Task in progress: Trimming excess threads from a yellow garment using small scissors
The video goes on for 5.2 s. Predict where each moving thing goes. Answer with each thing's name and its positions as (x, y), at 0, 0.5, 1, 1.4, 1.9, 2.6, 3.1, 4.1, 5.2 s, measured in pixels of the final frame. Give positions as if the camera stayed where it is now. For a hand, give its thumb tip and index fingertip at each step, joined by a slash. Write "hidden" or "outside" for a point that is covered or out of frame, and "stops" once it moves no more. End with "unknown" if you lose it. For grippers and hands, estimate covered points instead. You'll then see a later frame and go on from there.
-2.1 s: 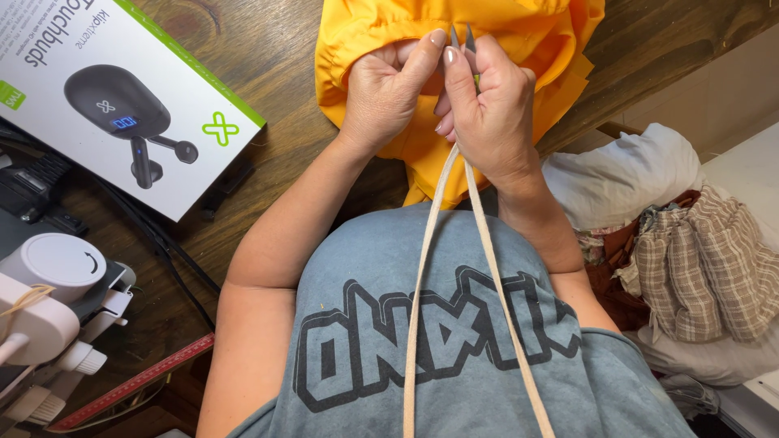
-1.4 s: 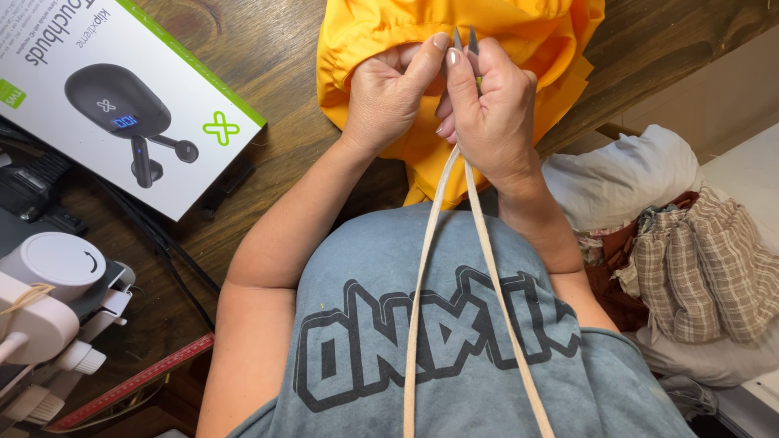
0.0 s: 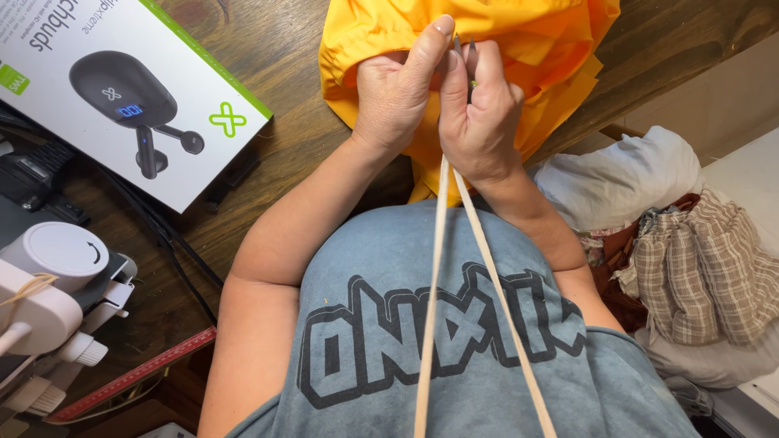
yellow garment: (450, 61) (454, 62) (453, 68) (450, 65) (443, 65) (442, 69) (443, 72) (472, 35) (459, 75)
small thread scissors: (467, 66) (470, 60) (512, 37) (508, 15) (469, 37) (464, 40) (485, 30) (498, 71) (521, 28)
left hand: (443, 23)/(444, 34) (451, 36)/(453, 47) (425, 5)/(444, 15) outside/(428, 8) outside/(421, 13) outside/(435, 17) (425, 3)/(441, 26) (434, 23)/(437, 43) (449, 21)/(465, 35)
right hand: (454, 58)/(460, 75) (462, 57)/(462, 78) (490, 25)/(481, 36) outside/(477, 41) (457, 33)/(462, 50) (456, 36)/(459, 53) (471, 21)/(462, 24) (495, 29)/(478, 24) (493, 2)/(501, 40)

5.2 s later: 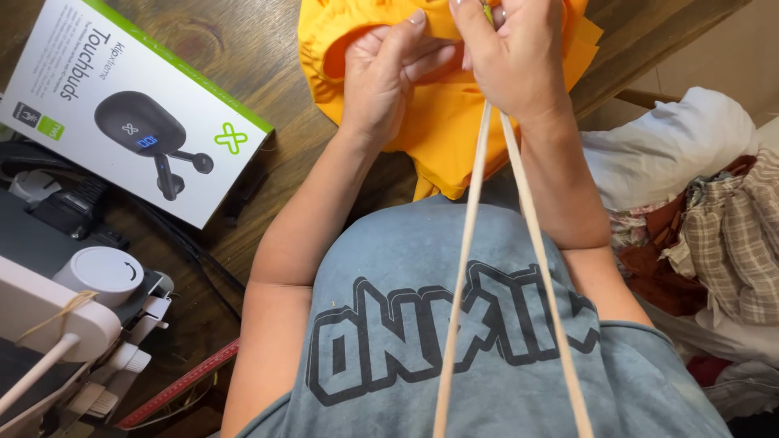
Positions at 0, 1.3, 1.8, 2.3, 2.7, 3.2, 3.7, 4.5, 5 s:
small thread scissors: (489, 10) (448, 40) (448, 39) (463, 43) (454, 43) (457, 41) (457, 44) (461, 45) (466, 36)
left hand: (419, 15)/(439, 27) (399, 0)/(393, 52) (401, 1)/(401, 55) (400, 4)/(431, 18) (401, 3)/(419, 45) (405, 4)/(421, 47) (405, 5)/(420, 41) (424, 13)/(405, 70) (439, 27)/(436, 66)
right hand: outside/(472, 25) (432, 36)/(443, 55) (433, 32)/(442, 51) (452, 34)/(455, 54) (441, 38)/(451, 59) (443, 34)/(452, 56) (443, 40)/(453, 59) (445, 39)/(457, 61) (451, 31)/(456, 54)

